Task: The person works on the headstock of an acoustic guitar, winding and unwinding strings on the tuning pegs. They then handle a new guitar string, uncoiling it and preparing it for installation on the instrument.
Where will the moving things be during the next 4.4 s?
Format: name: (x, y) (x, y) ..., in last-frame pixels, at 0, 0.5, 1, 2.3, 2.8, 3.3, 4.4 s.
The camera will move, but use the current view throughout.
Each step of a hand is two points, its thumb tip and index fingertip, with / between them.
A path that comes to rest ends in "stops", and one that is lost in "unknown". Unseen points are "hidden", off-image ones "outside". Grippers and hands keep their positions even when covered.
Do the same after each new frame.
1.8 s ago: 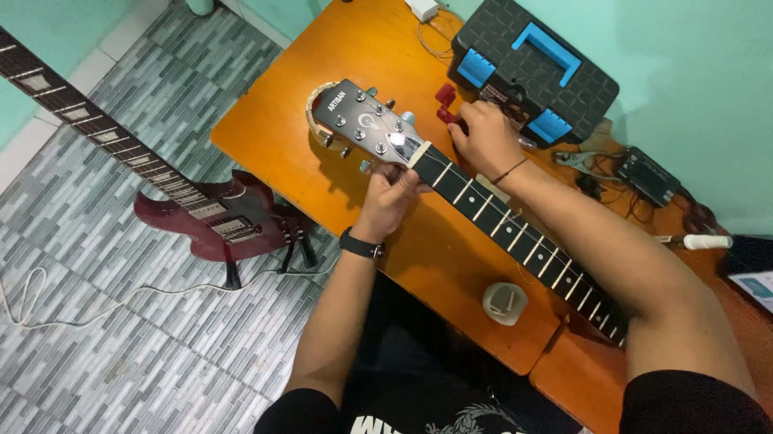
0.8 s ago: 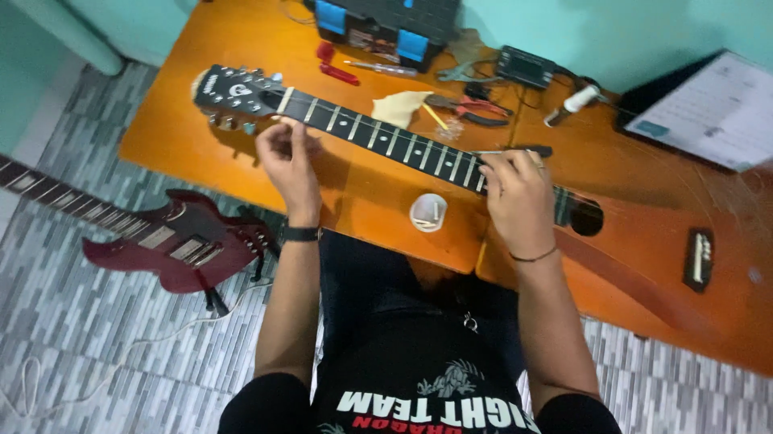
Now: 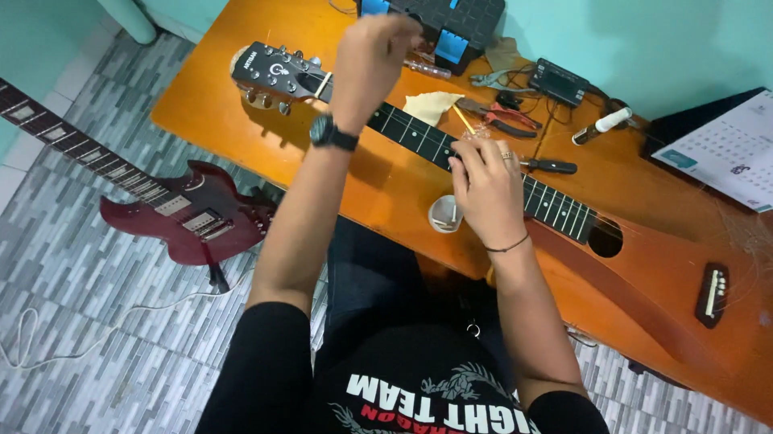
thin guitar string: (417, 102) (428, 112) (392, 119) (290, 77) (293, 77) (299, 76) (276, 78)
left hand: (406, 29)/(418, 32) (387, 35)/(398, 42) (277, 123)/(270, 115) (321, 122)/(301, 93) (314, 115)/(292, 86) (315, 123)/(294, 85) (318, 129)/(300, 96)
right hand: (454, 158)/(453, 147) (449, 176)/(449, 156) (431, 157)/(431, 135) (289, 51)/(287, 54) (303, 66)/(293, 72) (312, 68)/(305, 75) (263, 63)/(288, 72)

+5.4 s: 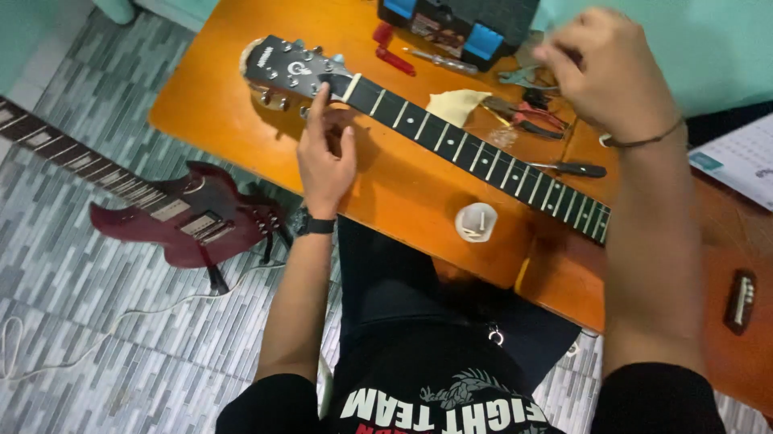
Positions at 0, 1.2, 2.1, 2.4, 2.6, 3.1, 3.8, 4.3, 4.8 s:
thin guitar string: (531, 58) (314, 55) (315, 56) (314, 56) (317, 54) (324, 48) (333, 44) (329, 44) hidden
left hand: (346, 126)/(322, 86) (327, 127)/(322, 110) (328, 126)/(326, 113) (329, 128)/(310, 95) (333, 132)/(321, 98) (335, 129)/(314, 91) (337, 133)/(320, 92) (337, 135)/(316, 93) (341, 140)/(324, 95)
right hand: (537, 48)/(552, 62) (313, 30)/(318, 37) (313, 50)/(327, 53) (320, 40)/(327, 44) (324, 36)/(333, 40) (328, 40)/(321, 40) (346, 32)/(329, 37) (345, 49)/(333, 34) (350, 41)/(350, 47)

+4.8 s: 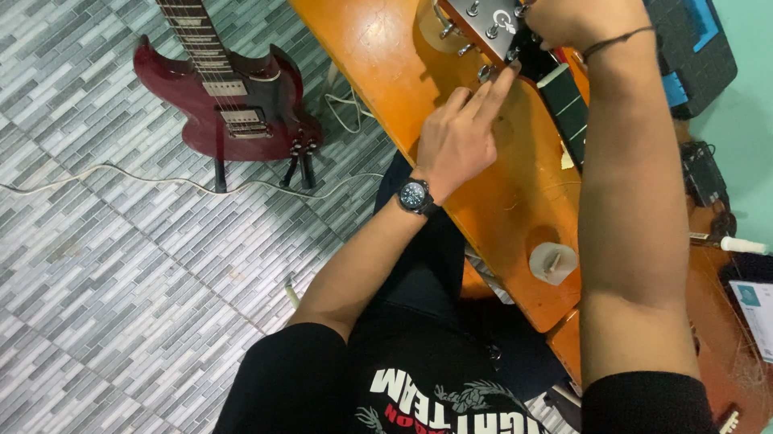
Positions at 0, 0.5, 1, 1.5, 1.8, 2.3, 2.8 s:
right hand: (549, 21)/(543, 28) (533, 6)/(535, 13) (542, 12)/(542, 25) (543, 13)/(546, 26) (559, 43)/(551, 37) (559, 29)/(564, 60) (565, 39)/(561, 46)

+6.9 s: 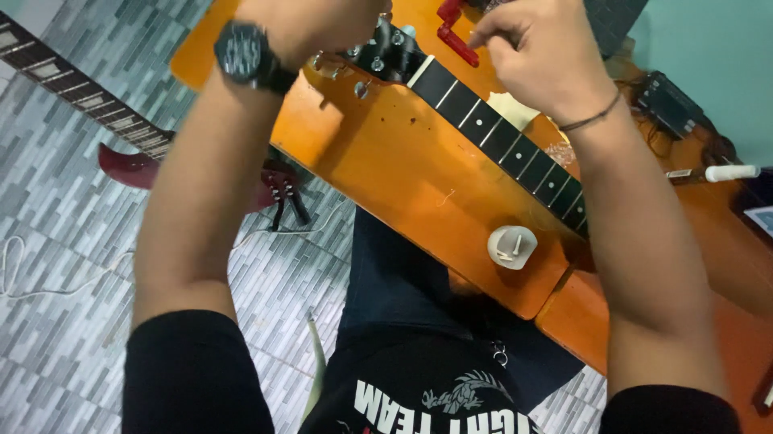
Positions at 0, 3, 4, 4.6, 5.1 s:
small clear plastic cup: (511, 246) (511, 246) (501, 228) (470, 175) (477, 181)
black-handled screwdriver: hidden (656, 224) (656, 224) (617, 205) (695, 242)
thin guitar string: (469, 46) hidden outside stops
left hand: (368, 22)/(383, 23) (619, 239)/(621, 219) (506, 256)/(512, 220) (484, 203)/(468, 183) (487, 204)/(486, 174)
right hand: (498, 32)/(475, 39) (665, 100)/(640, 114) (605, 319)/(596, 311) (626, 221)/(622, 200) (703, 257)/(705, 263)

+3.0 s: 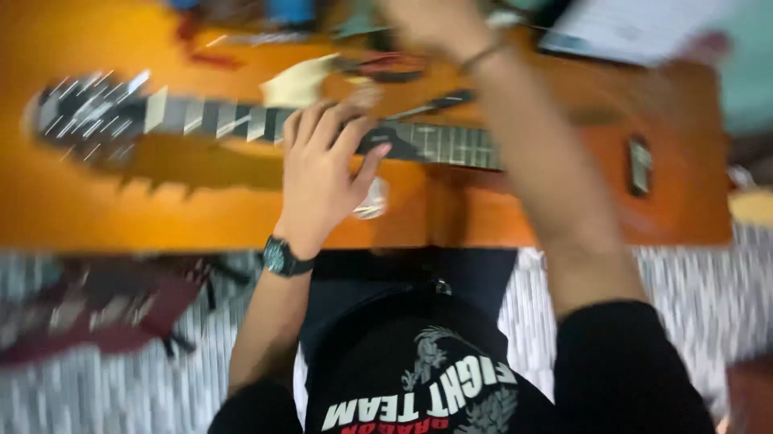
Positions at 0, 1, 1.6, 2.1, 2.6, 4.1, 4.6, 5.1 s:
small clear plastic cup: (371, 198) (349, 185) (291, 161) stops
black-handled screwdriver: (440, 102) (440, 102) (424, 105) (484, 96) (691, 181) hidden hidden hidden
left hand: (382, 142)/(368, 125) (365, 205)/(338, 175) (313, 176)/(284, 170) (307, 177)/(281, 155) (441, 201)/(437, 191) (638, 146)/(633, 153) (628, 148)/(628, 154) (647, 139)/(635, 148)
right hand: (370, 4)/(381, 23) (432, 207)/(423, 205) (436, 114)/(426, 98) (495, 104)/(503, 107) (691, 185)/(701, 158) (655, 191)/(648, 186) (656, 188)/(644, 151) (669, 191)/(654, 180)

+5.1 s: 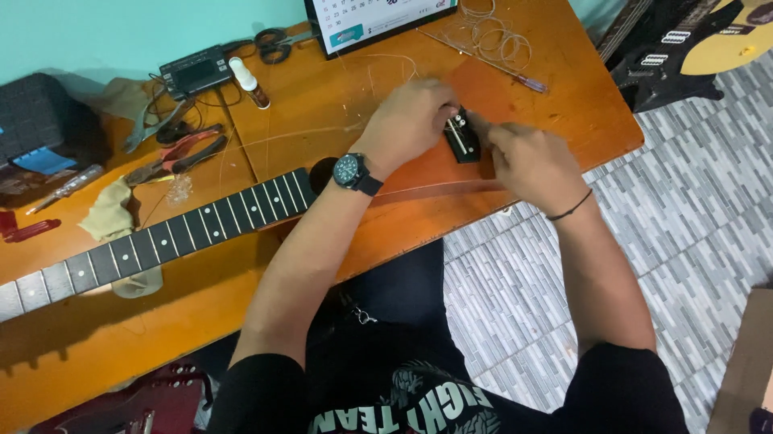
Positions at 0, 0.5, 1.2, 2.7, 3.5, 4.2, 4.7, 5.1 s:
small clear plastic cup: (138, 283) (138, 283) (138, 283) (138, 283) (138, 283) (136, 283) (148, 281) (153, 330)
black-handled screwdriver: hidden hidden (473, 113) (474, 112) (428, 123) (127, 299) (150, 298) hidden
thin guitar string: (308, 130) (318, 109) (314, 112) (315, 112) (108, 192) hidden hidden hidden
white bridge pins: (458, 117) (464, 118) (459, 111) (460, 98) (321, 132) (110, 295) (120, 325) (128, 353)
left hand: (451, 106)/(447, 119) (453, 104)/(444, 117) (446, 102)/(441, 110) (445, 102)/(439, 114) (293, 140)/(297, 128) (101, 301)/(93, 302) (143, 309)/(119, 313) (125, 372)/(117, 376)
right hand: (503, 147)/(488, 139) (491, 132)/(473, 116) (494, 119)/(477, 111) (464, 119)/(482, 129) (388, 122)/(382, 121) (119, 302)/(115, 296) (155, 303)/(138, 297) (144, 338)/(125, 352)

